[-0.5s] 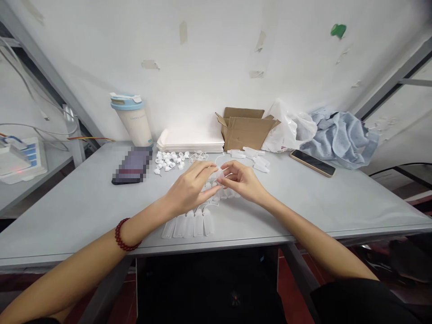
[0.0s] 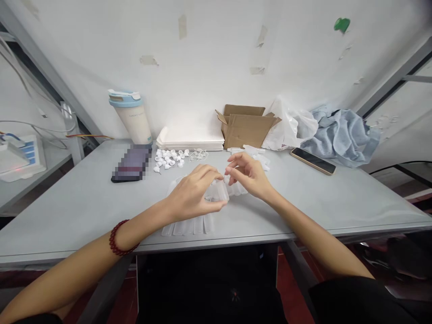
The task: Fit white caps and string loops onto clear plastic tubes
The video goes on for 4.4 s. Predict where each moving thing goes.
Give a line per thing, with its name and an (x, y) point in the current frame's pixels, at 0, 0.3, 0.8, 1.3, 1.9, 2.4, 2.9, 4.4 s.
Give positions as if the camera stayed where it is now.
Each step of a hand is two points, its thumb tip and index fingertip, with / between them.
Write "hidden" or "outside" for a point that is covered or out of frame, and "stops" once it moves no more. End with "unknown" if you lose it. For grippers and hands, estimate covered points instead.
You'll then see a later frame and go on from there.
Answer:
clear plastic tube with cap and loop: (222, 190) (223, 215) (218, 220) stops
left hand: (223, 199)/(224, 182) (223, 229)/(225, 208) (221, 233)/(216, 218) (215, 232)/(213, 216) (199, 171)/(202, 173) (187, 162)/(195, 160) (191, 163)/(202, 162) (212, 160)/(213, 165)
right hand: (226, 169)/(229, 163) (235, 163)/(235, 159) (233, 165)/(233, 162) (232, 165)/(232, 162) (239, 159)/(238, 158) (254, 155)/(248, 153) (245, 155)/(236, 153) (223, 167)/(222, 162)

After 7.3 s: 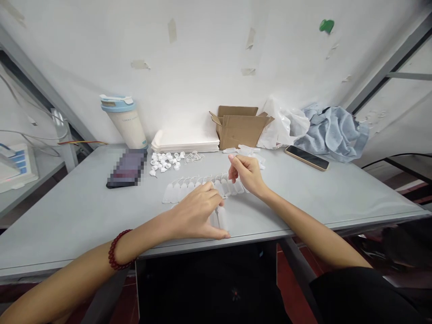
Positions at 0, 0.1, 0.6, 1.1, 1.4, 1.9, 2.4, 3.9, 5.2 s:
clear plastic tube: hidden hidden hidden hidden hidden hidden (255, 158) (239, 153) (224, 160)
left hand: (228, 236)/(221, 212) (227, 237)/(220, 212) (226, 241)/(219, 212) (189, 164)/(192, 166) (179, 163)/(187, 160) (177, 166)/(189, 165) (178, 168)/(191, 164) (191, 154)/(188, 152) (190, 154)/(186, 152)
right hand: (230, 155)/(233, 176) (227, 158)/(233, 178) (224, 160)/(233, 177) (232, 153)/(239, 168) (244, 155)/(241, 155) (251, 156)/(245, 153) (254, 161)/(253, 158) (238, 161)/(238, 158) (230, 165)/(230, 163)

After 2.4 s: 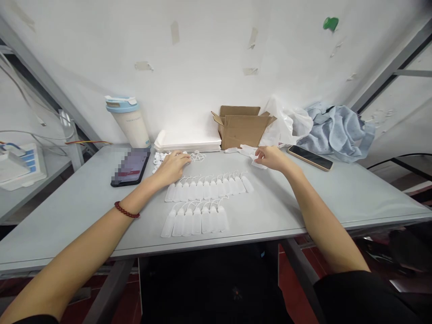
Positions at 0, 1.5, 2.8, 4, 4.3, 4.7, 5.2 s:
clear plastic tube: (257, 157) (240, 152) (226, 160) (222, 177) (222, 176) (218, 170) (222, 176)
white cap with string loop: hidden (190, 155) (189, 154) (211, 171) (212, 171) (215, 166) (219, 162)
left hand: (180, 167)/(193, 163) (193, 154)/(191, 151) (192, 154)/(188, 152) (215, 174)/(209, 169) (216, 176)/(207, 169) (216, 175)/(215, 171) (223, 187)/(226, 167)
right hand: (256, 161)/(255, 158) (240, 160)/(240, 157) (232, 165)/(232, 162) (218, 180)/(219, 178) (216, 181)/(212, 170) (218, 174)/(216, 168) (222, 168)/(216, 167)

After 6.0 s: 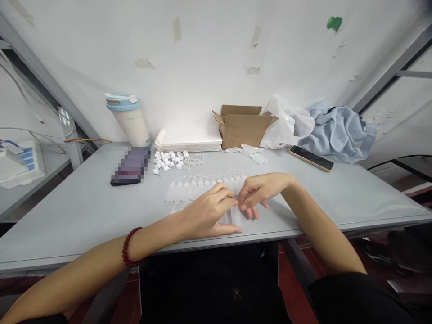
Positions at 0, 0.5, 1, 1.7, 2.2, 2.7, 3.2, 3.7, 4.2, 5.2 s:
clear plastic tube: hidden hidden hidden hidden (258, 154) (257, 157) (248, 159) (219, 172) stops
white cap with string loop: hidden hidden hidden hidden hidden hidden (201, 158) (210, 169) (215, 168) (216, 168)
left hand: (242, 233)/(238, 210) (239, 239)/(235, 219) (239, 236)/(233, 217) (226, 196)/(225, 189) (196, 165)/(201, 167) (199, 164)/(202, 162) (197, 160)/(200, 160) (211, 170)/(211, 168) (212, 172)/(216, 173) (218, 171)/(217, 172)
right hand: (241, 212)/(245, 216) (238, 214)/(239, 218) (238, 214)/(239, 219) (231, 182)/(234, 187) (256, 153)/(254, 151) (255, 160)/(255, 156) (254, 162)/(252, 159) (222, 178)/(224, 171) (220, 180)/(215, 166) (219, 180)/(216, 167)

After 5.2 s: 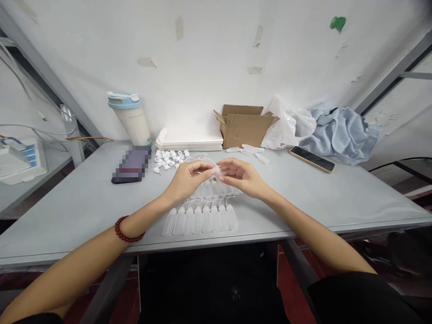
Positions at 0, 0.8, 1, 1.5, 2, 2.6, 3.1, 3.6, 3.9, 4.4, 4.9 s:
clear plastic tube: (219, 174) (217, 176) (219, 175) (222, 181) (239, 213) stops
clear plastic tube: hidden hidden hidden hidden hidden hidden hidden hidden (262, 156) (257, 156) (250, 152)
white cap with string loop: (217, 167) (216, 166) (220, 163) (221, 168) hidden hidden hidden (236, 205) stops
left hand: (218, 171)/(218, 172) (218, 171)/(214, 173) (216, 171)/(217, 170) (227, 191)/(228, 170) (245, 233)/(247, 208) (247, 232)/(237, 214) (247, 229)/(237, 214) (197, 158)/(199, 160) (186, 166)/(195, 167) (186, 162)/(196, 160) (192, 154)/(190, 153)
right hand: (220, 179)/(216, 166) (217, 183)/(215, 171) (222, 180)/(217, 169) (228, 182)/(216, 173) (254, 214)/(247, 216) (254, 214)/(250, 215) (251, 211)/(246, 213) (249, 164)/(248, 167) (262, 158)/(259, 153) (261, 163)/(257, 163) (254, 158)/(254, 158)

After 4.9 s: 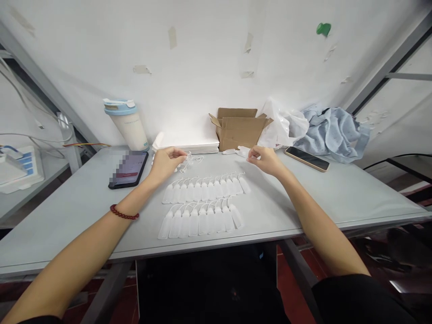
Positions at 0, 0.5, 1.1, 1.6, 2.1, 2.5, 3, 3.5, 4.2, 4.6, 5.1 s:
clear plastic tube: (245, 154) (244, 160) (240, 160) (218, 171) (214, 174) (216, 172) (217, 174) (216, 172) (215, 175) (220, 176) (232, 183)
white cap with string loop: (188, 157) (184, 158) (186, 156) (203, 163) (208, 169) (212, 168) (214, 169) (212, 168) (213, 168) (220, 167) (231, 170)
left hand: (188, 158)/(185, 156) (186, 161)/(185, 159) (188, 155)/(187, 154) (206, 164)/(202, 164) (209, 171)/(210, 170) (210, 171)/(212, 171) (212, 173)/(215, 172) (214, 172)/(213, 174) (215, 173)/(217, 178) (222, 184)/(223, 169) (234, 192)/(235, 173)
right hand: (249, 159)/(250, 160) (243, 160)/(245, 161) (237, 161)/(239, 161) (219, 177)/(221, 166) (218, 181)/(215, 166) (218, 177)/(212, 166) (218, 179)/(211, 167) (217, 179)/(214, 169) (214, 179)/(212, 172) (218, 172)/(219, 170) (228, 177)/(234, 175)

